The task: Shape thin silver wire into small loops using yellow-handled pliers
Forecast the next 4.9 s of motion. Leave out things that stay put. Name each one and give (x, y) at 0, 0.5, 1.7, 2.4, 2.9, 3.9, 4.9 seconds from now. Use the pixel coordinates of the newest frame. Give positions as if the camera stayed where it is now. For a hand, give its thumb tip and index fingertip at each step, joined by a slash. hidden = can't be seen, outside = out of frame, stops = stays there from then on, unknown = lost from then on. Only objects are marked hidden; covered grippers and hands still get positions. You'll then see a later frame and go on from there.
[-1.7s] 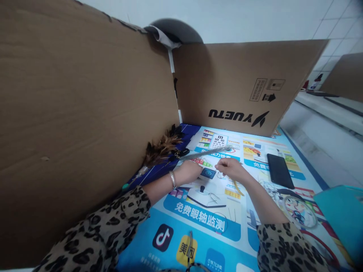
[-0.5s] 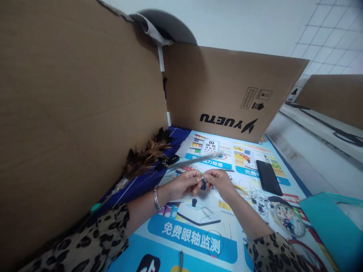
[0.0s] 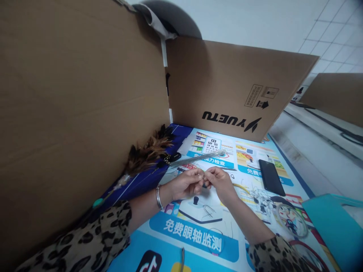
thin silver wire piece: (204, 175) (194, 174) (213, 164) (219, 161) (213, 168) (229, 177) (215, 192)
left hand: (203, 176)/(203, 179) (185, 162)/(203, 169) (202, 177)/(201, 183) (150, 189)/(146, 189) (176, 194)/(175, 197) (207, 199)/(207, 201) (204, 194)/(208, 197)
right hand: (207, 173)/(207, 175) (198, 182)/(196, 182) (221, 162)/(215, 164) (225, 159)/(221, 162) (217, 167)/(214, 169) (236, 178)/(231, 178) (221, 193)/(219, 196)

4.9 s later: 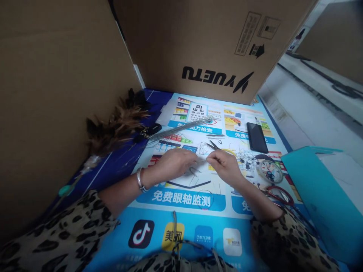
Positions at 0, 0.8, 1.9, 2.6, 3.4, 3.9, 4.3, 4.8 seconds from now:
thin silver wire piece: (204, 159) (193, 165) (194, 166) (197, 168) (199, 163) (200, 159) (200, 165) (199, 165)
left hand: (193, 162)/(197, 164) (186, 149)/(186, 153) (187, 150)/(187, 153) (187, 151)/(186, 154) (187, 149)/(187, 155) (192, 163)/(194, 166) (194, 169)/(192, 171) (194, 172)/(193, 173)
right hand: (210, 159)/(208, 162) (205, 168)/(195, 168) (204, 169)/(198, 169) (209, 168)/(200, 171) unknown

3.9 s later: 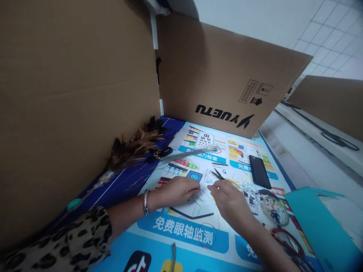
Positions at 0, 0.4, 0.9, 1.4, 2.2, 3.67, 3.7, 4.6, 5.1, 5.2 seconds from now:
left hand: (197, 191)/(198, 193) (198, 197)/(195, 199) (197, 200)/(196, 202) (194, 194)/(194, 196) (197, 186)/(200, 188) (203, 188)/(200, 188) stops
right hand: (217, 194)/(209, 188) (211, 199)/(208, 203) (208, 201)/(207, 204) (209, 195)/(207, 199) (206, 191)/(204, 192) (206, 186)/(204, 187) stops

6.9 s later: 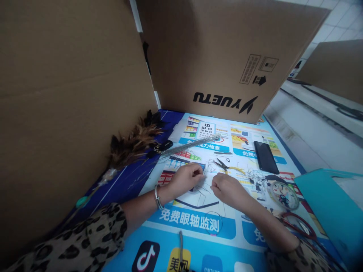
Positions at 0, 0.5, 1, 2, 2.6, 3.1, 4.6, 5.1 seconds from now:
yellow-handled pliers: (227, 168) (227, 168) (227, 168) (227, 168) (225, 170) (226, 171) (221, 174) (227, 169)
thin silver wire piece: (207, 180) (208, 183) (208, 180) (204, 173) (203, 174) (200, 173) (201, 167) (211, 153)
left hand: (202, 176)/(202, 177) (202, 182)/(203, 186) (201, 187)/(202, 189) (201, 175)/(202, 173) (200, 175)/(201, 177) (197, 172)/(198, 173) (200, 163)/(200, 172) (211, 146)/(208, 153)
right hand: (215, 185)/(216, 190) (214, 186)/(215, 188) (212, 181)/(213, 182) (228, 174)/(230, 163) (227, 177)/(229, 168) (228, 178)/(231, 172) (220, 176)/(218, 170) (224, 172)/(226, 166)

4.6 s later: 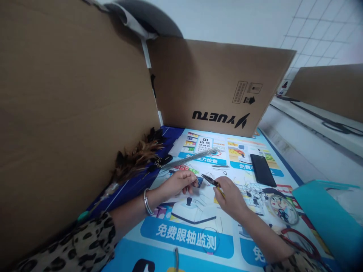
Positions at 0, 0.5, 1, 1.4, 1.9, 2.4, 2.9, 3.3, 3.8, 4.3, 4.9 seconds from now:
thin silver wire piece: (198, 179) (207, 165) (206, 171) (205, 173) (206, 174) (205, 178) (204, 179) (203, 179) (204, 181) (204, 182) (206, 173)
left hand: (197, 176)/(197, 185) (207, 159)/(204, 166) (207, 163)/(204, 168) (206, 164)/(204, 170) (207, 166)/(204, 174) (207, 169)/(204, 175) (208, 169)/(206, 175) (208, 170)/(207, 176) (209, 175)/(208, 179) (209, 176)/(208, 181) (206, 162)/(206, 169)
right hand: (216, 189)/(214, 182) (220, 185)/(222, 179) (220, 187)/(223, 180) (220, 187)/(222, 180) (220, 189)/(222, 181) (221, 190)/(222, 183) (219, 190)/(221, 185) (218, 190)/(222, 190) (219, 192)/(220, 194) (219, 193)/(222, 198) (221, 187)/(222, 183)

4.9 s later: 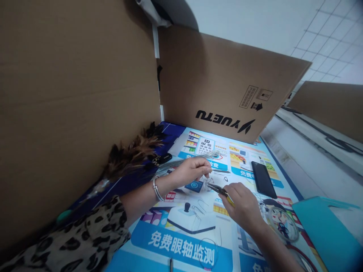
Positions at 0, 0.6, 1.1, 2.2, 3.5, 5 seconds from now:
left hand: (211, 168)/(209, 175) (212, 170)/(209, 177) (212, 171)/(209, 178) (212, 173)/(210, 181) (212, 178)/(211, 183) (211, 173)/(208, 180)

